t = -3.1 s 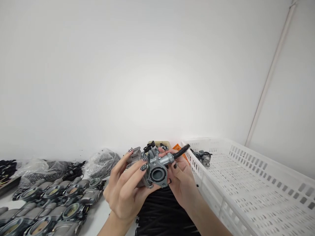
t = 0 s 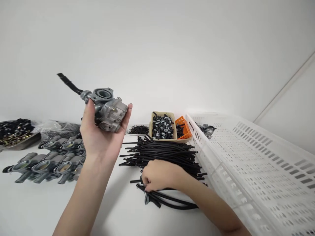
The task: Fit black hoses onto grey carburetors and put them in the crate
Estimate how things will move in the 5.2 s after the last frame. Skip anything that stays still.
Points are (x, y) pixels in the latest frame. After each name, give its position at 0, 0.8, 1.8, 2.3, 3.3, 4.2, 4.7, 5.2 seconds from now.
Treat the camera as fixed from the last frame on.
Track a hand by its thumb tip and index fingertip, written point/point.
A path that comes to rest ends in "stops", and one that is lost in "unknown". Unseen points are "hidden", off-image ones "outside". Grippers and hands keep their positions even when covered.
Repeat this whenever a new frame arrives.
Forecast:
long black rubber hose: (170, 199) (170, 187) (239, 133) (224, 121) (209, 126) (191, 105) (126, 113) (139, 118)
left hand: (92, 98)/(102, 98) (94, 101)/(106, 100) (134, 114)/(140, 111) (141, 116)/(144, 114) (144, 114)/(130, 109) (166, 137)/(168, 131) (116, 103)/(128, 106) (122, 107)/(134, 109)
right hand: (150, 188)/(150, 187) (137, 200)/(137, 197) (180, 110)/(177, 111) (167, 118)/(162, 122) (161, 123)/(157, 125) (173, 117)/(173, 124) (148, 141)/(136, 132) (160, 135)/(151, 135)

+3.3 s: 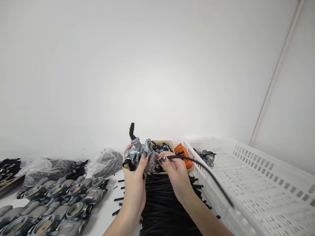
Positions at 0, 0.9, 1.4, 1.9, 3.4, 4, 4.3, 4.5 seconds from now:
long black rubber hose: (202, 165) (186, 143) (136, 158) (145, 161) (153, 156) (153, 158) (152, 170) (154, 171)
left hand: (146, 150)/(132, 144) (168, 172)/(169, 164) (121, 141)/(131, 141) (126, 145)/(136, 143) (145, 148)/(147, 146) (146, 147)/(148, 147) (138, 144)/(148, 148) (136, 144)/(150, 150)
right hand: (161, 157)/(158, 159) (172, 150)/(173, 156) (150, 178)/(139, 170) (162, 171)/(153, 172) (151, 170)/(162, 145) (151, 170)/(157, 149) (166, 157)/(165, 141) (153, 179)/(161, 145)

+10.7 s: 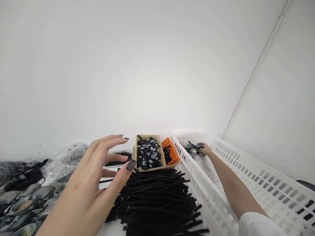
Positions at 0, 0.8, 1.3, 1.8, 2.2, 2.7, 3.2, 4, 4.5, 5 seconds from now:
left hand: (128, 160)/(127, 143) (133, 162)/(130, 144) (134, 160)/(131, 145) (133, 161)/(130, 146) (134, 161)/(131, 147) (134, 162)/(132, 147) (134, 164)/(132, 148) (134, 163)/(132, 148) (134, 163)/(132, 148) (130, 169)/(131, 149)

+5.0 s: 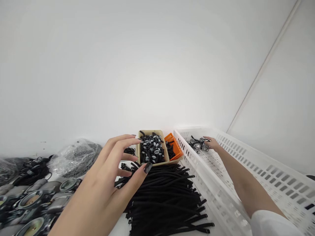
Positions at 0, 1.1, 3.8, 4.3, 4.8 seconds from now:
left hand: (141, 165)/(140, 144) (145, 164)/(143, 145) (156, 164)/(151, 146) (160, 163)/(152, 147) (155, 167)/(154, 146)

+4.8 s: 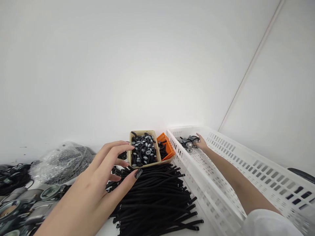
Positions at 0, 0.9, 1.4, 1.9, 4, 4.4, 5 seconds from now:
right hand: (192, 138)/(193, 135) (191, 139)/(191, 136) (190, 139)/(189, 136) (191, 138)/(191, 136) (144, 168)/(140, 168) (158, 148)/(158, 149) (164, 152)/(164, 154)

